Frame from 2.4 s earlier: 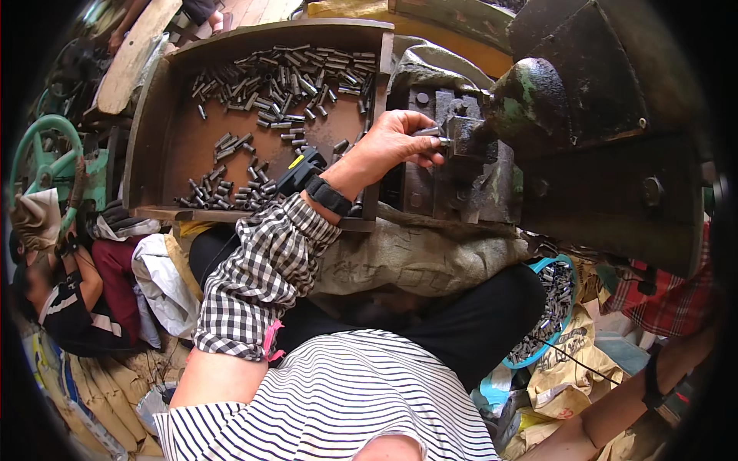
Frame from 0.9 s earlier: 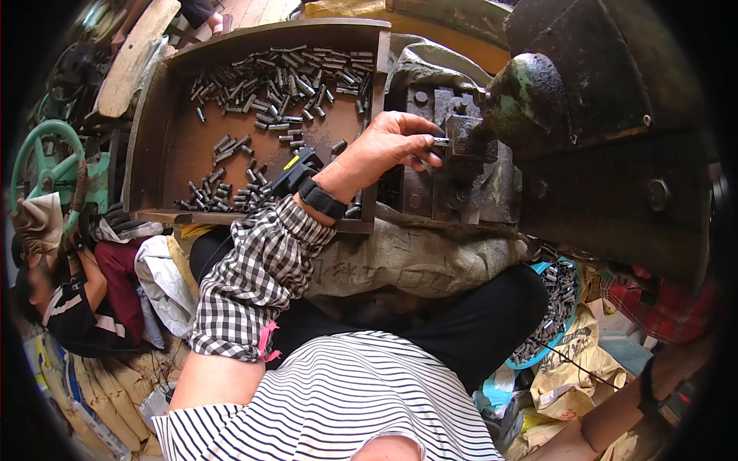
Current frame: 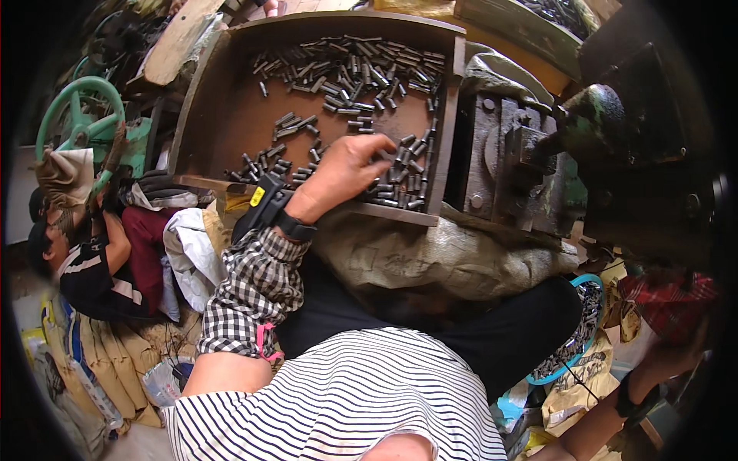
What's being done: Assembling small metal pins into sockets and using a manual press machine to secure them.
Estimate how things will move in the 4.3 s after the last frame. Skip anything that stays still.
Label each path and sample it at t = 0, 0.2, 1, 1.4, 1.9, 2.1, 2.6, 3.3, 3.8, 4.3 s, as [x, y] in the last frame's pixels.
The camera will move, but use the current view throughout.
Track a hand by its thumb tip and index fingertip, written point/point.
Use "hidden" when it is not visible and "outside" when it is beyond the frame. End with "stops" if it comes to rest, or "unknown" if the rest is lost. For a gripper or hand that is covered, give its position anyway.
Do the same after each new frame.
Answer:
green press handwheel wrapped with red plaid cloth: [671, 302] [682, 297] [657, 287] stops
small metal socket: hidden hidden hidden hidden [428, 163] [420, 164] [419, 161] [420, 169] [407, 158] [410, 166]
left hand: [392, 164]/[393, 149] [398, 182]/[390, 163] [394, 180]/[399, 174] [394, 186]/[392, 178] [393, 168]/[387, 156] [404, 166]/[410, 163] [415, 164]/[421, 162] [418, 172]/[422, 172] [414, 165]/[414, 170] [404, 157]/[411, 152]
right hand: [690, 320]/[706, 313] [660, 339]/[675, 333] [403, 86]/[397, 72] [406, 130]/[403, 124] [437, 166]/[433, 159] [430, 170]/[426, 165] [425, 170]/[426, 166] [424, 179]/[424, 169] [448, 152]/[452, 152] [444, 158]/[442, 155]

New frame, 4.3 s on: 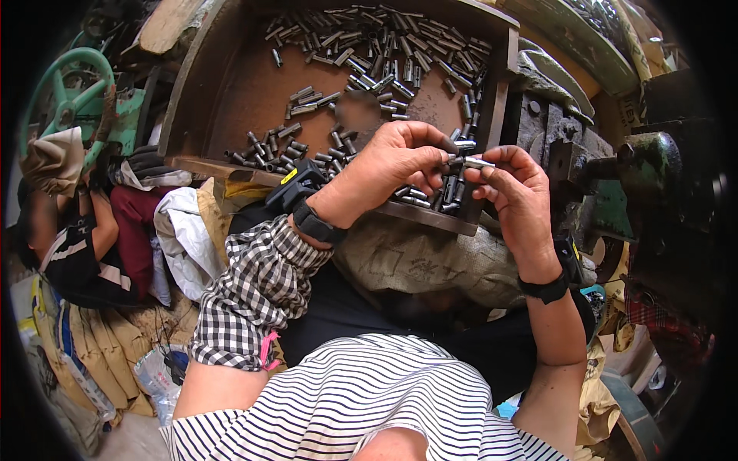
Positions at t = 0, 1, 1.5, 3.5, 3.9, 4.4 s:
small metal socket: [452, 165] hidden hidden hidden [445, 146] [452, 146]
small metal socket: [479, 165] [472, 167] [474, 182] [470, 165] stops
left hand: [448, 155]/[453, 148] [458, 161]/[461, 156] [461, 183]/[465, 174] [438, 166]/[440, 165] [444, 153]/[452, 152] [451, 151]/[456, 152]
right hand: [490, 162]/[487, 157] [492, 169]/[490, 160] [490, 178]/[489, 168] [474, 173]/[475, 162] [487, 161]/[484, 160] [490, 162]/[485, 163]

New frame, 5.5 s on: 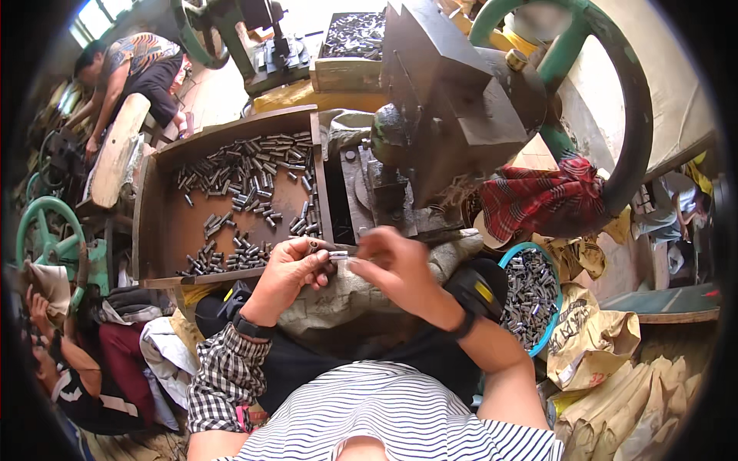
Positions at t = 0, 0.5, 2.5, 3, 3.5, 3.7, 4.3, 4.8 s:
green press handwheel wrapped with red plaid cloth: [565, 179] [552, 187] hidden [583, 211] [580, 205] stops
small metal socket: [314, 247] [330, 194] [367, 185] hidden hidden hidden hidden hidden
small metal socket: [338, 255] [349, 195] hidden hidden hidden hidden hidden hidden
left hand: [322, 251]/[330, 248] [342, 197]/[343, 196] [360, 185]/[365, 180] [367, 181]/[367, 181] [270, 242]/[267, 230] [291, 242]/[290, 230] [299, 241]/[297, 234] [292, 222]/[298, 220]
right hand: [355, 267]/[363, 254] [595, 229]/[597, 197] unknown

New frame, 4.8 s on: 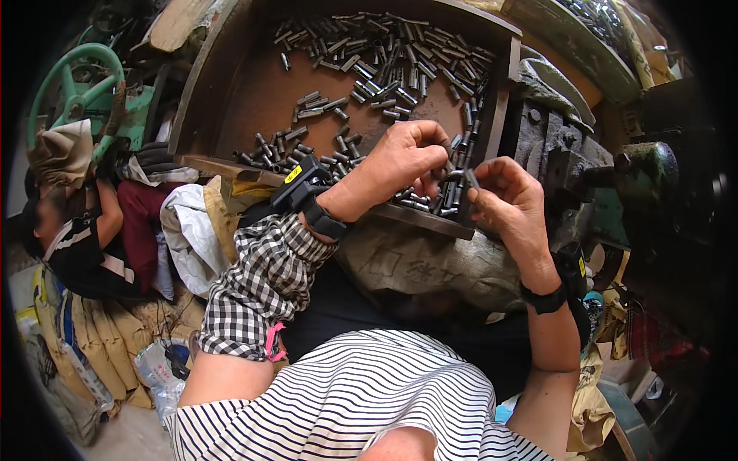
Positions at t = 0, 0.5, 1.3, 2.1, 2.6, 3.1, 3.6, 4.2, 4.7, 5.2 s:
small metal socket: [472, 180] [470, 173] [475, 177] [481, 193] [470, 200] hidden hidden hidden hidden hidden
left hand: [442, 157]/[448, 157] [446, 151]/[459, 156] [455, 160]/[466, 159] [468, 188]/[482, 173] [469, 197]/[478, 176] [412, 152]/[420, 140] [414, 176]/[405, 164] [438, 153]/[446, 155] [442, 145]/[448, 148] [443, 149]/[448, 152]
right hand: [474, 187]/[473, 171] [482, 175]/[472, 171] [496, 165]/[480, 174] [497, 170]/[487, 186] [490, 185]/[482, 188] [459, 182]/[470, 178] [455, 184]/[456, 177] [466, 186]/[472, 178] [480, 170]/[467, 169] [486, 165]/[470, 170]

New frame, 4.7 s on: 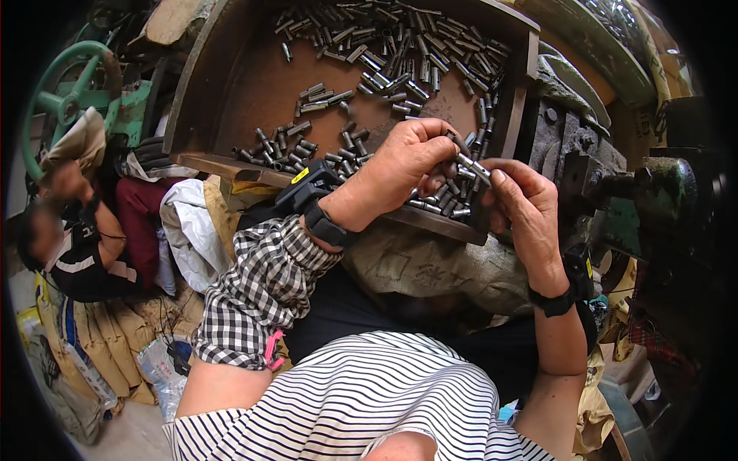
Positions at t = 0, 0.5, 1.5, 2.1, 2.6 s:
small metal socket: [482, 173] [485, 176] [476, 187] [475, 175] [497, 184]
left hand: [458, 144]/[464, 148] [459, 148]/[463, 151] [467, 178]/[463, 177] [468, 178]/[466, 173] [482, 180]/[477, 171]
right hand: [497, 173]/[483, 170] [504, 167]/[486, 172] [495, 184]/[493, 190] [490, 185]/[488, 187] [649, 425]/[665, 408]

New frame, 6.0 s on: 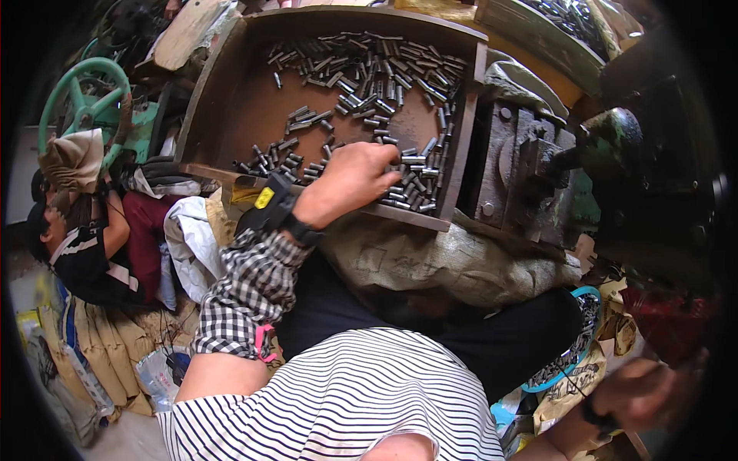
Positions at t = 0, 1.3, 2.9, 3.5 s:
left hand: [397, 173]/[392, 161] [438, 166]/[438, 167] [400, 146]/[407, 134] [413, 154]/[412, 146]
right hand: [668, 358]/[686, 360] [458, 173]/[458, 155] [441, 150]/[447, 140] [443, 167]/[440, 160]

